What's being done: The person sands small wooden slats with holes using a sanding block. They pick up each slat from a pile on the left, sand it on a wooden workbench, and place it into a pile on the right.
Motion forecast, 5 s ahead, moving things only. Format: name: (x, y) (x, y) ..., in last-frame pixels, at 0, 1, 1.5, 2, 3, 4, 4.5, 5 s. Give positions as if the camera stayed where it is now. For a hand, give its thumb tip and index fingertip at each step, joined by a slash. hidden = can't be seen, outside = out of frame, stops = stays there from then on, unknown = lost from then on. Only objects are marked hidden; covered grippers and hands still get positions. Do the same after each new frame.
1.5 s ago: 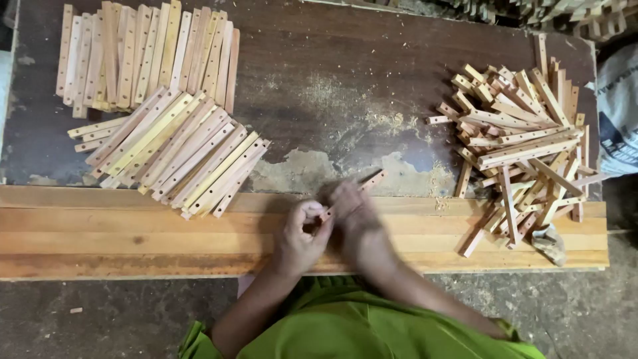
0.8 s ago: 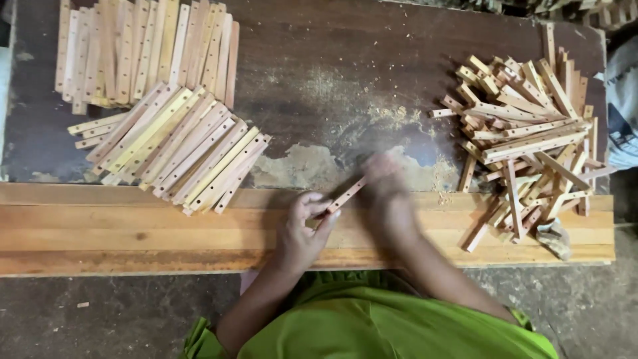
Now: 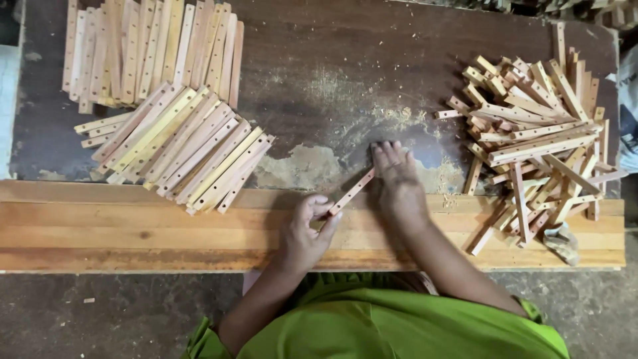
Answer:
sanding block: (389, 165) (392, 165) (397, 174) (385, 171) (390, 165) (387, 186) (339, 218) (375, 178)
pinkish wooden slat with holes: (357, 188) (354, 192) (356, 190) (350, 189) (357, 188) (345, 196) (355, 191) (350, 193)
left hand: (336, 214)/(322, 200) (332, 215)/(317, 206) (332, 210)/(323, 205) (329, 212)/(312, 219) (334, 212)/(326, 202) (332, 213)/(322, 198) (332, 213)/(328, 204) (335, 214)/(332, 199)
right hand: (372, 183)/(367, 157) (392, 183)/(384, 157) (391, 190)/(387, 162) (370, 196)/(367, 162) (383, 180)/(386, 149) (392, 189)/(384, 169) (350, 224)/(338, 193) (369, 198)/(359, 166)

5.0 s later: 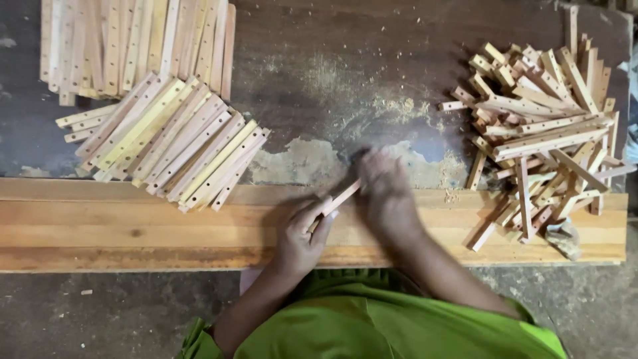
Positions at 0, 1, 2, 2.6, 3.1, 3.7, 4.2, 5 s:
sanding block: (377, 174) (381, 158) (389, 164) (385, 161) (350, 196) (244, 112) (320, 114) (460, 165)
pinkish wooden slat with holes: (351, 190) (351, 183) (356, 189) (353, 179) (364, 177) (212, 159) stops
orange-tinted wooden slat with holes: (459, 106) (459, 106) (459, 106) (459, 106) (459, 106) (459, 106) (459, 106) (435, 116)
left hand: (334, 212)/(332, 196) (332, 211)/(327, 194) (337, 212)/(326, 218) (332, 204)/(320, 201) (341, 208)/(332, 217) (182, 193)/(172, 193) (200, 188)/(174, 179) (431, 128)/(429, 120)
right hand: (370, 194)/(360, 161) (389, 172)/(377, 139) (379, 186)/(369, 153) (383, 179)/(374, 148) (352, 198)/(343, 168) (227, 114)/(214, 99) (314, 116)/(306, 99) (462, 166)/(472, 163)

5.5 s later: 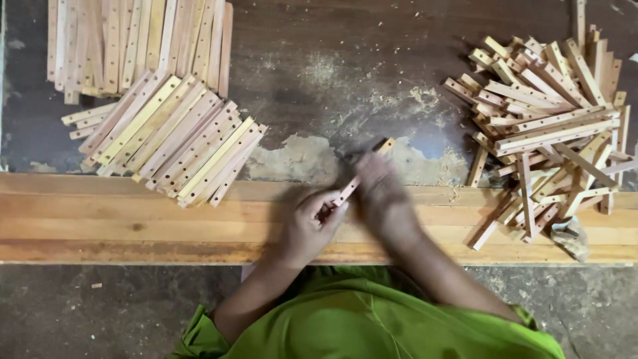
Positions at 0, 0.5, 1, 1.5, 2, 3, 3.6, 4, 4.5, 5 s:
sanding block: (375, 177) (391, 146) (383, 158) (346, 195) (363, 166) (352, 185) (397, 143) (403, 139) (402, 140) (401, 150)
orange-tinted wooden slat with holes: (359, 177) (357, 173) (355, 173) (360, 163) (363, 161) (360, 164) (364, 170) (366, 170) (369, 167) (368, 175)
left hand: (341, 201)/(338, 189) (337, 197)/(334, 189) (338, 196)/(335, 190) (336, 195)/(332, 191) (339, 192)/(336, 187) (336, 195)/(319, 192) (347, 196)/(329, 196) (347, 197)/(328, 200) (346, 198)/(336, 186) (345, 200)/(329, 197)
right hand: (365, 201)/(355, 172) (388, 164)/(375, 137) (388, 168)/(382, 143) (357, 207)/(337, 183) (361, 184)/(344, 158) (364, 203)/(338, 172) (391, 163)/(376, 132) (395, 160)/(384, 127) (403, 153)/(393, 126) (403, 172)/(387, 139)

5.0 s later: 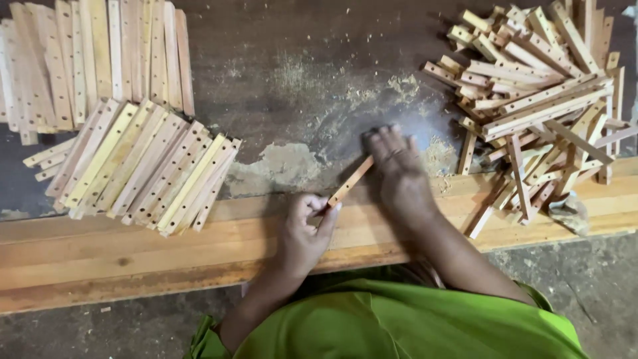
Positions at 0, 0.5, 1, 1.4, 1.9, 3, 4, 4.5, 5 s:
sanding block: (385, 149) (387, 149) (352, 189) (395, 141) (409, 138) (398, 139) (377, 119) (238, 164) (414, 160)
orange-tinted wooden slat with holes: (354, 177) (355, 178) (365, 169) (362, 168) (368, 170) (360, 165) (349, 163) (221, 187) (227, 180)
left hand: (333, 207)/(315, 206) (337, 208)/(320, 213) (337, 207)/(324, 213) (341, 200)/(327, 184) (347, 197)/(326, 203) (344, 190)/(326, 191) (320, 199)/(310, 202) (205, 225)/(203, 226) (377, 131)/(377, 105)
right hand: (390, 171)/(368, 139) (388, 171)/(367, 140) (366, 199)/(343, 170) (396, 153)/(383, 125) (396, 159)/(389, 123) (397, 159)/(382, 130) (383, 135)/(365, 112) (250, 179)/(218, 156) (405, 162)/(409, 146)

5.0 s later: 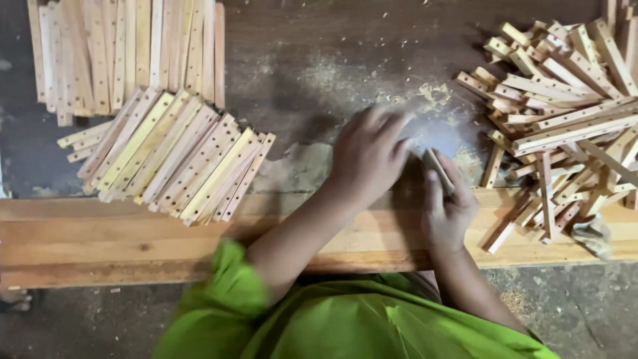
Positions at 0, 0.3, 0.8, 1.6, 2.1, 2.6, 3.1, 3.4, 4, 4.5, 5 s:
sanding block: (439, 172) (454, 180) (457, 158) (423, 160) (436, 150) (407, 170) (372, 195) (416, 153) (398, 166) (367, 200) (397, 170)
tan wooden slat with holes: (481, 90) (484, 97) (409, 162) (390, 180) (394, 177) (387, 175) (389, 172) (382, 169) (384, 173) stops
left hand: (403, 140)/(407, 115) (464, 92)/(459, 85) (387, 181)/(384, 176) (371, 202)/(368, 190) (371, 199)/(367, 188) (368, 197)/(365, 189) (356, 199)/(356, 198) (363, 197)/(358, 188) (361, 199)/(350, 191) (354, 204)/(338, 205) (359, 204)/(339, 209)
right hand: (429, 173)/(435, 157) (449, 177)/(455, 167) (455, 166)/(458, 145) (415, 181)/(408, 152) (428, 170)/(424, 136) (395, 191)/(396, 155) (374, 214)/(356, 187) (397, 180)/(398, 150) (393, 184)/(383, 151) (373, 215)/(359, 183) (393, 184)/(388, 152)

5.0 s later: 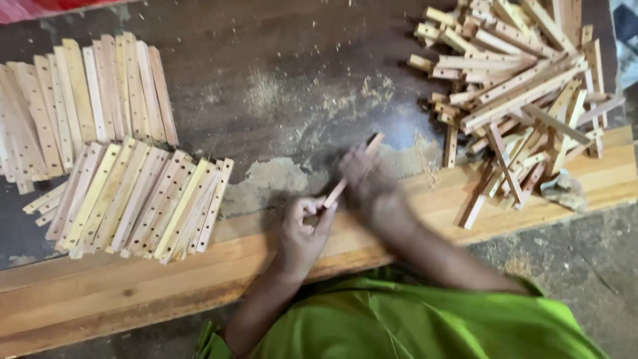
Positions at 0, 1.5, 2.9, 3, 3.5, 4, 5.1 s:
sanding block: (359, 170) (374, 148) (378, 144) (384, 138) (349, 184) (367, 160) (211, 173)
tan wooden slat with holes: (352, 173) (352, 175) (347, 178) (348, 174) (348, 174) (343, 175) (188, 217)
left hand: (330, 210)/(311, 218) (334, 209)/(318, 197) (329, 208)/(312, 208) (327, 206)/(311, 208) (326, 205)/(312, 208) (328, 204)/(313, 201) (168, 245)/(166, 245)
right hand: (359, 184)/(346, 155) (372, 171)/(355, 144) (373, 168)/(357, 139) (386, 157)/(368, 130) (359, 188)/(336, 165) (357, 173)/(343, 152) (223, 183)/(191, 167)

